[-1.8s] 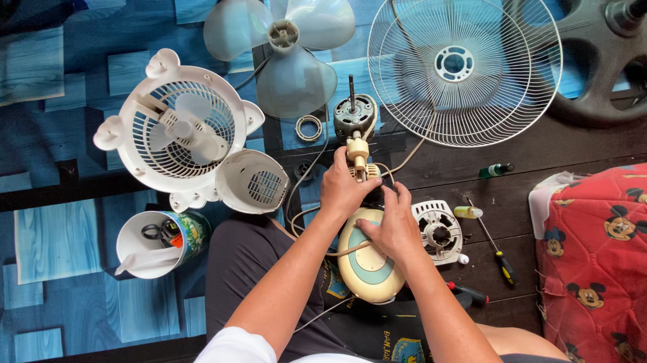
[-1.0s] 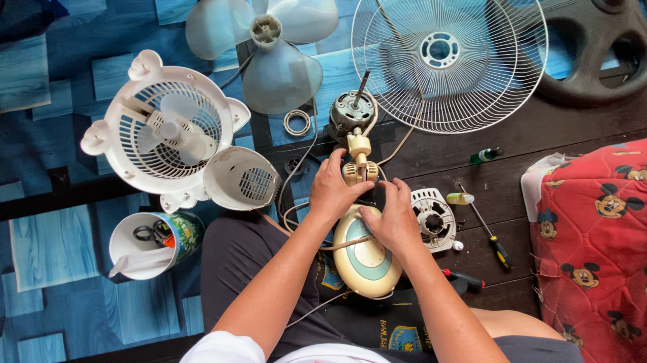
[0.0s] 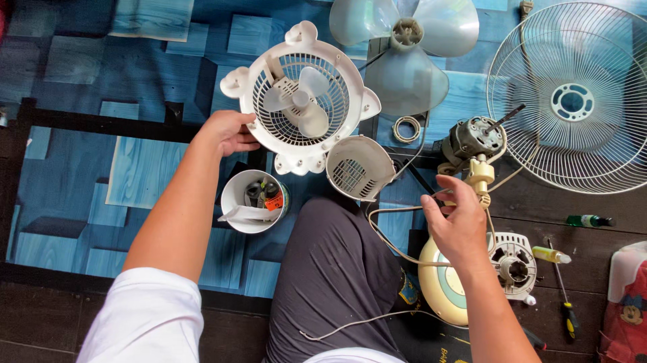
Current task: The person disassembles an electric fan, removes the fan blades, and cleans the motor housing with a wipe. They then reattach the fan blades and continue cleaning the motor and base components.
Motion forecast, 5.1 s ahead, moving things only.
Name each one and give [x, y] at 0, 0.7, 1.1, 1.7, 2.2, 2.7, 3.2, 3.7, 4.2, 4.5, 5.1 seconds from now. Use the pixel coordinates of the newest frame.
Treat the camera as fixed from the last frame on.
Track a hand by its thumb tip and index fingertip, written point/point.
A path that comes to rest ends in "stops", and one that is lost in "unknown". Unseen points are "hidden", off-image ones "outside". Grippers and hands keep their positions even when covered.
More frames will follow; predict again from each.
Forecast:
small white fan with bear-shaped housing: [300, 99] [295, 81] [447, 110] outside outside [609, 130] [461, 14] [252, 63] [259, 81] [259, 82] [267, 101]
large translucent three-blade propeller: [406, 35] [406, 35] [406, 35] [406, 35] [406, 35] [406, 35] [406, 35] [424, 78] [457, 11] [538, 1] outside
left hand: [254, 116]/[260, 119] [248, 104]/[248, 95] [336, 118]/[347, 104] [586, 309]/[571, 287] [521, 276]/[506, 222] [414, 147]/[407, 63] [304, 46]/outside [224, 108]/[204, 88] [239, 117]/[217, 105] [242, 120]/[222, 111] [352, 239]/[351, 215]
right hand: [425, 197]/[439, 177] [454, 198]/[465, 182] outside/[625, 238] outside outside [466, 108]/[473, 82] [436, 91]/[444, 74] [454, 99]/[457, 88] [499, 34]/[505, 26] [611, 41]/[622, 32] outside

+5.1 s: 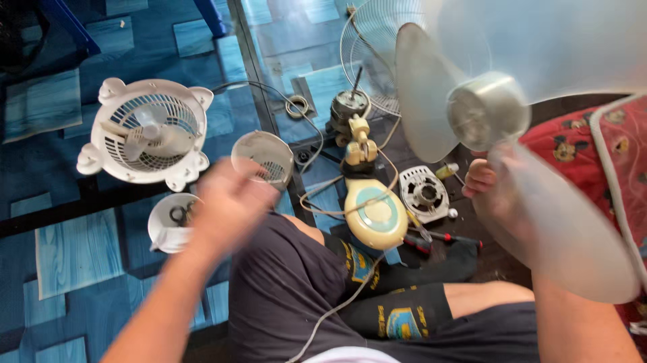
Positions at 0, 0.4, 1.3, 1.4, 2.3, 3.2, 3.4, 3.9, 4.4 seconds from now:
large translucent three-blade propeller: [485, 113] [535, 202] [415, 112] [411, 138] [369, 232] [369, 263] [371, 273] [360, 226] [350, 240]
left hand: [253, 201]/[249, 185] [320, 300]/[324, 294] [274, 214]/[267, 176] [268, 218]/[262, 187] [375, 282]/[342, 223] [373, 301]/[351, 245] [376, 313]/[366, 250] [342, 270]/[323, 254] [329, 242]/[337, 227]
right hand: [502, 152]/[495, 156] [549, 254]/[508, 236] outside/[595, 221] outside/[587, 228] [480, 227]/[465, 225] [465, 208]/[471, 192] [444, 194]/[434, 195] [475, 204]/[465, 200] [449, 244]/[440, 238]

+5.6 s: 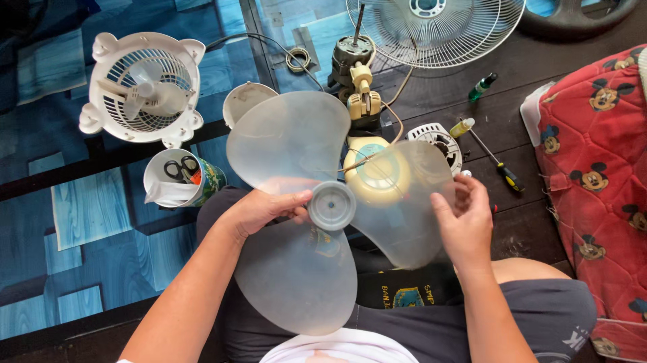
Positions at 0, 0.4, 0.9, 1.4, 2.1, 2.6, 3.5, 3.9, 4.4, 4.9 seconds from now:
large translucent three-blade propeller: [332, 206] [329, 198] [320, 148] [342, 142] [455, 187] [511, 186] [566, 186] [410, 167] [406, 148] [303, 145]
left hand: [308, 193]/[324, 189] [303, 186]/[321, 185] [296, 158]/[308, 153] [328, 207]/[340, 199] [421, 265]/[417, 243] [347, 216]/[345, 196] [224, 161]/[252, 156] [306, 191]/[310, 175] [122, 187]/[121, 181] [271, 221]/[272, 182]
right hand: [438, 196]/[454, 179] [392, 213]/[393, 183] [405, 219]/[401, 207] [406, 221]/[394, 213] [425, 196]/[479, 154] [558, 199]/[506, 154] [592, 204]/[577, 165] [381, 183]/[428, 144] [384, 168]/[418, 134] [305, 170]/[320, 144]

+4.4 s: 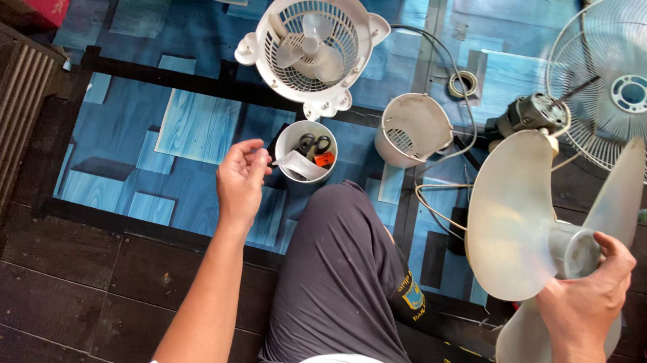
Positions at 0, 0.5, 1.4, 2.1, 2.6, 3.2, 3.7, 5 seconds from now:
large translucent three-blade propeller: [574, 252] [476, 202] [438, 256] [421, 292] [190, 291] [149, 271] [252, 266] outside
left hand: [267, 150]/[264, 141] [421, 272]/[423, 222] [388, 268]/[422, 245] outside outside/[148, 346] [96, 324]/[140, 283] [188, 307]/[229, 256] outside
right hand: [530, 256]/[601, 248] [447, 218]/[486, 206] [512, 315]/[533, 294] [498, 264]/[475, 251] [319, 263]/[311, 243] [262, 221]/[251, 226] [421, 196]/[395, 188] outside

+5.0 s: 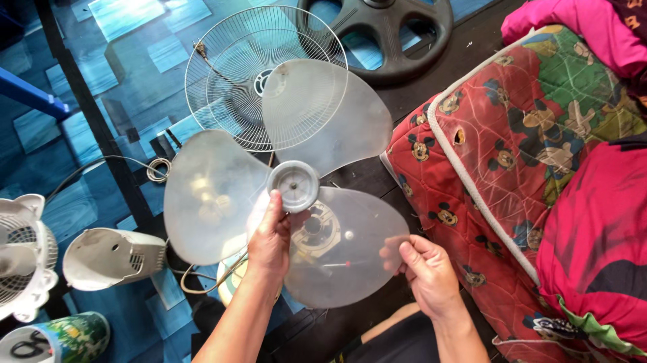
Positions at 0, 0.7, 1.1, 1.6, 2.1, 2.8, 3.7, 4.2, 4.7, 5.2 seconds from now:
large translucent three-blade propeller: [293, 187] [362, 308] outside outside outside [377, 277] [327, 221] [195, 276] [162, 204] [159, 195]
left hand: [274, 195]/[290, 186] [328, 315]/[349, 294] outside outside [506, 345]/[493, 344] [348, 275]/[367, 254] [233, 299]/[240, 254] [283, 331]/[196, 213] [156, 230]/[175, 191] [141, 216]/[153, 180]
right hand: [403, 244]/[390, 242] outside outside outside outside [440, 340]/[424, 330] [469, 275]/[455, 262] outside [262, 261]/[277, 229] [304, 224]/[297, 217]

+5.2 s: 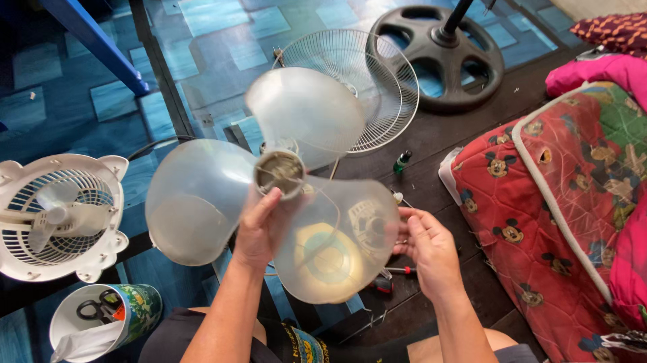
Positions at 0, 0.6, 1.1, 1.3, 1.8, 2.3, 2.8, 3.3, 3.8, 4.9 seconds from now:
large translucent three-blade propeller: [280, 174] [329, 169] [448, 144] [385, 140] [337, 85] outside outside hidden hidden hidden
left hand: [276, 190]/[277, 160] [271, 212]/[288, 175] [198, 250]/[204, 211] [205, 246]/[177, 186] [349, 122]/[309, 19] [318, 25]/outside outside unknown
right hand: [411, 217]/[395, 211] [425, 243]/[430, 222] [559, 246]/[543, 233] [516, 214]/[500, 208] [433, 128]/[420, 126] [430, 61]/[421, 61] outside unknown

